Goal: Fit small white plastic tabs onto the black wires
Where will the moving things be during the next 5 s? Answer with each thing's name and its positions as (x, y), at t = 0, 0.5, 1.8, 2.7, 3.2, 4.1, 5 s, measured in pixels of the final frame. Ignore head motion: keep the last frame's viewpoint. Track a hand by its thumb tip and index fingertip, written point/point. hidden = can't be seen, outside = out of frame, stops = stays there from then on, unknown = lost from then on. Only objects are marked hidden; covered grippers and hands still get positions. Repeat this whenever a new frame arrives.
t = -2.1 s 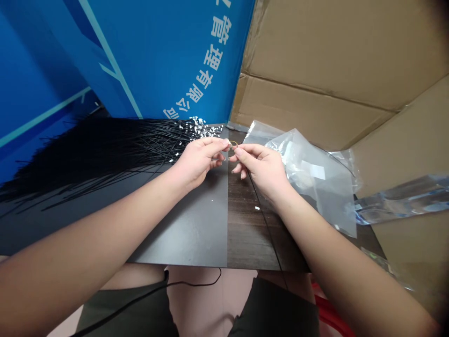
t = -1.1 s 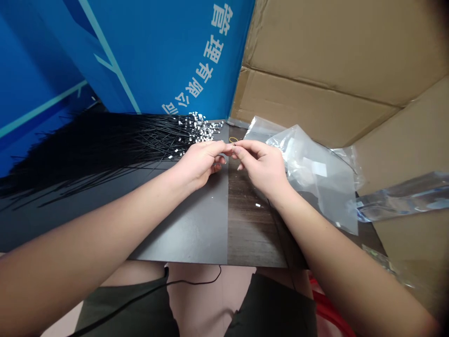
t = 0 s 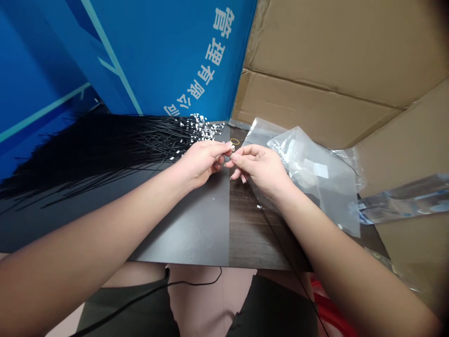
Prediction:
thin black wire: (272, 227) (272, 229) (275, 227) (272, 227) (263, 226) (245, 227) (238, 226)
left hand: (238, 146)/(229, 154) (242, 146)/(231, 157) (242, 147)/(233, 156) (243, 145)/(232, 154) (242, 146)/(233, 156) (240, 155)/(236, 163) (237, 158)/(234, 163)
right hand: (228, 154)/(235, 158) (229, 153)/(233, 159) (230, 154)/(237, 160) (232, 159)/(234, 159) (230, 154)/(234, 159) (243, 153)/(241, 157) (243, 154)/(241, 157)

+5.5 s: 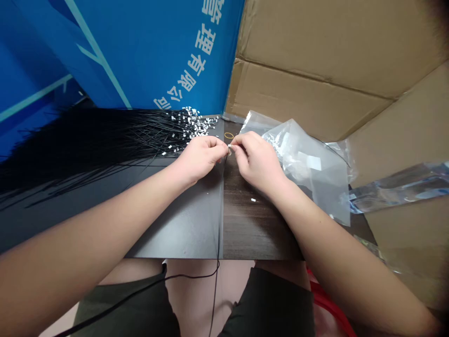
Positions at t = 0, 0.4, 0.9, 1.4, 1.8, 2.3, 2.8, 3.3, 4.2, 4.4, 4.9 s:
thin black wire: (221, 220) (197, 219) (194, 219) (196, 220) (196, 220) (190, 220) (195, 219) (84, 125) hidden hidden hidden
left hand: (228, 152)/(226, 157) (228, 152)/(225, 156) (232, 151)/(227, 158) (230, 154)/(226, 157) (230, 152)/(226, 156) (231, 152)/(225, 157) (238, 150)/(232, 157) (174, 102)/(162, 111) (252, 187)/(251, 189) (255, 182)/(254, 186) (247, 168)/(251, 171)
right hand: (235, 148)/(233, 152) (235, 148)/(231, 152) (237, 145)/(233, 148) (237, 146)/(232, 149) (237, 146)/(231, 149) (236, 149)/(231, 151) (239, 145)/(231, 148) (280, 111)/(273, 116) (235, 134)/(237, 132) (236, 136)/(238, 133) (242, 67)/(241, 73)

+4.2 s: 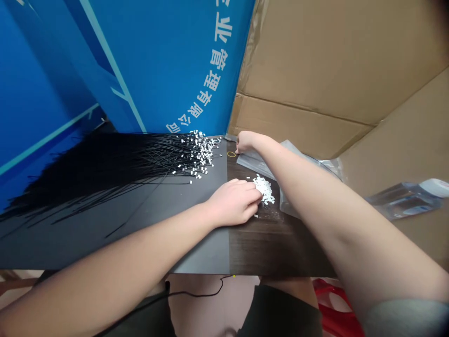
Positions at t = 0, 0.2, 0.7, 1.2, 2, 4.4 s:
thin black wire: hidden hidden (244, 137) (248, 151) (256, 180) (251, 197)
left hand: (255, 203)/(254, 205) (257, 199)/(256, 202) (249, 186)/(253, 188) (233, 169)/(236, 169) (258, 184)/(255, 182) unknown
right hand: (238, 153)/(239, 151) (238, 154)/(240, 151) (243, 101)/(242, 105) unknown

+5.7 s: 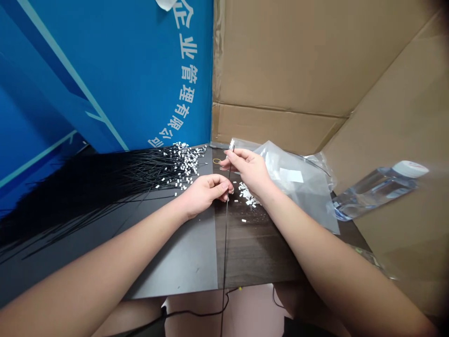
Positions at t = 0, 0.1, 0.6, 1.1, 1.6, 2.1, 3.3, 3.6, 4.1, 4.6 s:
thin black wire: (227, 215) (226, 216) (232, 220) (232, 232) (231, 234) (224, 235) (235, 234) (235, 234) (228, 235) (234, 232)
left hand: (235, 184)/(231, 193) (236, 185)/(232, 194) (220, 166)/(218, 170) (217, 163)/(218, 166) (213, 159)/(213, 164) (213, 159)/(211, 163) (219, 165)/(213, 161) (217, 162)/(214, 164) (219, 165)/(214, 167) (214, 166)/(206, 166)
right hand: (225, 152)/(225, 156) (227, 150)/(226, 153) (224, 152)/(223, 157) (215, 171)/(212, 176) (211, 167)/(210, 175) (212, 168)/(212, 172) (219, 165)/(217, 170) (218, 165)/(219, 171) (214, 166)/(216, 171) (219, 162)/(220, 166)

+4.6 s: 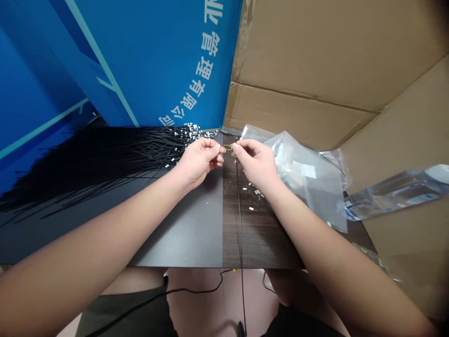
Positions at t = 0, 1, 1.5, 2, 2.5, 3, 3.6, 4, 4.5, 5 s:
thin black wire: (241, 217) (242, 221) (243, 222) (243, 221) (243, 222) (247, 222) (247, 222) (249, 221) (253, 221) (257, 221)
left hand: (227, 149)/(219, 149) (234, 152)/(226, 152) (233, 152)/(228, 158) (229, 153)/(225, 159) (228, 153)/(225, 157) (224, 151)/(220, 155) (229, 152)/(225, 157) (232, 151)/(226, 158) (226, 148)/(223, 154) (229, 150)/(220, 157)
right hand: (233, 146)/(233, 150) (230, 151)/(231, 157) (230, 151)/(232, 157) (230, 152)/(231, 158) (230, 151)/(230, 158) (224, 160)/(226, 165) (230, 152)/(227, 156) (230, 153)/(227, 157) (223, 160)/(226, 166) (223, 162)/(226, 168)

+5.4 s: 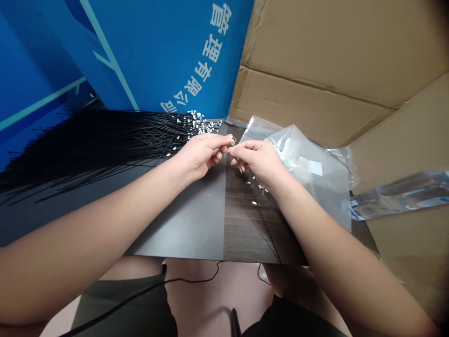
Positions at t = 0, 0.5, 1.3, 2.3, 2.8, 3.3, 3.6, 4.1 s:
thin black wire: (262, 215) (263, 216) (266, 216) (261, 217) (251, 216) (229, 214) (227, 214) (216, 215)
right hand: (229, 151)/(233, 158) (230, 148)/(234, 155) (231, 149)/(233, 156) (232, 145)/(232, 154) (236, 144)/(230, 144) (242, 139)/(238, 143) stops

